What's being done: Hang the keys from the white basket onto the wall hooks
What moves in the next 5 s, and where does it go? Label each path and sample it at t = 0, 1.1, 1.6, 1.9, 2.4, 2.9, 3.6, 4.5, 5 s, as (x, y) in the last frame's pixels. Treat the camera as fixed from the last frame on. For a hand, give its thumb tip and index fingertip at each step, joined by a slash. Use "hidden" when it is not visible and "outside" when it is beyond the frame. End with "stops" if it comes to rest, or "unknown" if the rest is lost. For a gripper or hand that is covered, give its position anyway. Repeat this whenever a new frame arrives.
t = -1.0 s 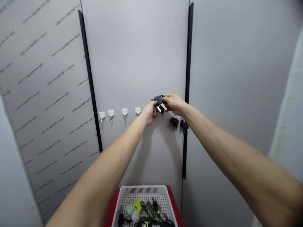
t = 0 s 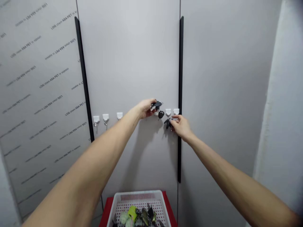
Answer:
bunch of black-headed keys: (156, 105) (144, 196) hidden hidden hidden hidden hidden hidden hidden
bunch of black-headed keys: (160, 113) (147, 204) hidden hidden hidden hidden hidden hidden hidden
bunch of black-headed keys: (169, 124) (149, 192) hidden hidden hidden hidden hidden hidden hidden
black keys on a ring: (177, 128) (177, 128) (181, 124) (175, 112) (154, 159) hidden hidden hidden hidden
left hand: (158, 104)/(159, 106) (139, 197)/(143, 189) unknown
right hand: (170, 121)/(170, 118) (156, 173)/(152, 173) (180, 127)/(182, 124) (176, 111)/(177, 107) (159, 158)/(157, 157) (161, 213)/(156, 201) (135, 134)/(135, 153) (131, 162)/(134, 178) (139, 220)/(136, 215)

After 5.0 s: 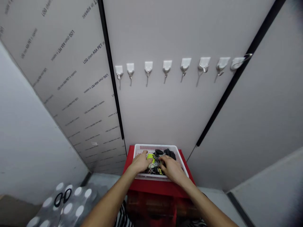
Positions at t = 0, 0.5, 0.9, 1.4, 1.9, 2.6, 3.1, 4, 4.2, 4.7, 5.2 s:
lanyard keychain with neon yellow fob: (151, 160) (147, 153) (143, 150) (148, 152) (149, 165) (139, 154) (118, 122) (117, 113) (117, 112) (122, 117) (122, 117)
left hand: (153, 160)/(150, 155) (146, 151)/(143, 146) (143, 149)/(141, 145) (137, 148)/(140, 146) (148, 138)/(154, 144) (143, 128)/(143, 127) (114, 87)/(112, 85) (113, 82)/(116, 81) (113, 79)/(116, 79) (124, 113)/(125, 108) (155, 171)/(158, 166)
right hand: (161, 165)/(158, 161) (161, 163)/(159, 158) (147, 159)/(143, 155) (161, 146)/(158, 143) (150, 158)/(144, 158) (145, 131)/(146, 126) (120, 85)/(122, 89) (120, 83)/(123, 85) (119, 82)/(121, 85) (149, 129)/(148, 130) (164, 173)/(162, 167)

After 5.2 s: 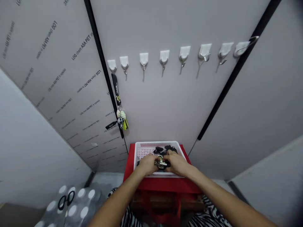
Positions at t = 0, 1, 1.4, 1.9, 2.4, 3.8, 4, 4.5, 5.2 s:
black fob with leather strap: (161, 164) (156, 155) (141, 130) (127, 104) (127, 89) (129, 102) stops
keychain with round gold charm: (158, 164) (158, 164) (158, 164) (158, 164) (158, 164) (155, 162) (155, 164) (154, 165) (139, 107)
left hand: (157, 169)/(160, 163) (155, 153)/(155, 148) (142, 121)/(144, 117) (125, 86)/(127, 86) (127, 99)/(125, 90) (150, 154)/(152, 151) (154, 156)/(155, 153) (153, 155)/(153, 151) (142, 105)/(145, 105)
right hand: (166, 170)/(164, 164) (156, 144)/(158, 141) (137, 107)/(140, 105) (119, 70)/(122, 69) (130, 85)/(131, 82) (166, 160)/(160, 153) (160, 159)/(156, 153) (156, 154)/(156, 158) (142, 94)/(143, 97)

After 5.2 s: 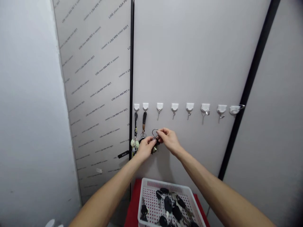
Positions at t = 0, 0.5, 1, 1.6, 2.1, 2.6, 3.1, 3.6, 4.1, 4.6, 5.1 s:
keychain with round gold charm: (154, 143) (159, 121) (162, 129) stops
small bunch of black-headed keys: hidden hidden hidden (164, 205) (163, 205) (164, 197) (167, 163) (173, 140) (172, 133) (173, 120) (173, 124)
left hand: (156, 141)/(158, 141) (158, 120)/(159, 122) (155, 138)/(155, 133) (161, 210)/(163, 200) (162, 208)/(165, 206) (166, 209)/(166, 192) (171, 166)/(171, 164) (178, 141)/(178, 145) (177, 137)/(176, 139) (171, 120)/(176, 124) (174, 162)/(176, 164)
right hand: (157, 131)/(157, 134) (161, 112)/(160, 114) (167, 133)/(165, 131) (173, 211)/(166, 203) (171, 209)/(167, 210) (168, 191)/(167, 194) (170, 155)/(170, 156) (177, 132)/(176, 133) (175, 126)/(173, 127) (177, 111)/(175, 112) (180, 156)/(176, 152)

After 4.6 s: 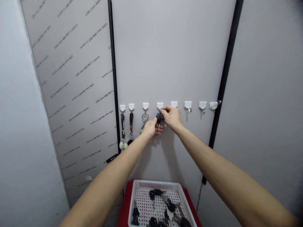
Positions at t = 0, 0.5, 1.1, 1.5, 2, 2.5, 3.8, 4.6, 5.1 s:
bunch of black-headed keys: hidden hidden (155, 200) (159, 199) (157, 174) (157, 174) (169, 128) (172, 124) (172, 123)
left hand: (156, 119)/(161, 124) (161, 162)/(163, 163) (153, 205)/(153, 196) (154, 200)/(158, 197) (161, 185)/(161, 179) (156, 176)/(158, 174) (174, 141)/(168, 129) (176, 145)/(169, 133) (162, 222)/(164, 209)
right hand: (161, 110)/(160, 111) (167, 154)/(163, 151) (160, 207)/(158, 201) (160, 204)/(153, 195) (155, 175)/(155, 178) (157, 174)/(157, 175) (172, 120)/(171, 122) (179, 120)/(177, 117) (172, 223)/(166, 213)

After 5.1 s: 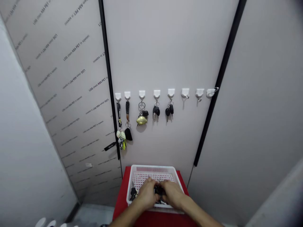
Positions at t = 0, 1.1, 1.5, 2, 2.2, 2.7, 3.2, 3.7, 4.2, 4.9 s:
bunch of black-headed keys: (159, 190) (158, 174) (170, 150) (188, 110) (186, 104) (189, 102) (189, 98) (190, 101) (185, 101) (187, 108)
left hand: (157, 197)/(158, 187) (154, 167)/(160, 164) (165, 151)/(166, 146) (186, 118)/(185, 108) (186, 111)/(185, 102) (189, 111)/(188, 101) (190, 111)/(188, 101) (190, 113)/(189, 102) (185, 115)/(183, 103) (185, 112)/(186, 107)
right hand: (165, 197)/(160, 190) (158, 169)/(156, 172) (167, 144)/(167, 147) (190, 103)/(190, 105) (189, 95)/(190, 98) (191, 92)/(190, 96) (190, 90)/(190, 93) (188, 93)/(189, 96) (189, 95)/(188, 98) (190, 104)/(187, 103)

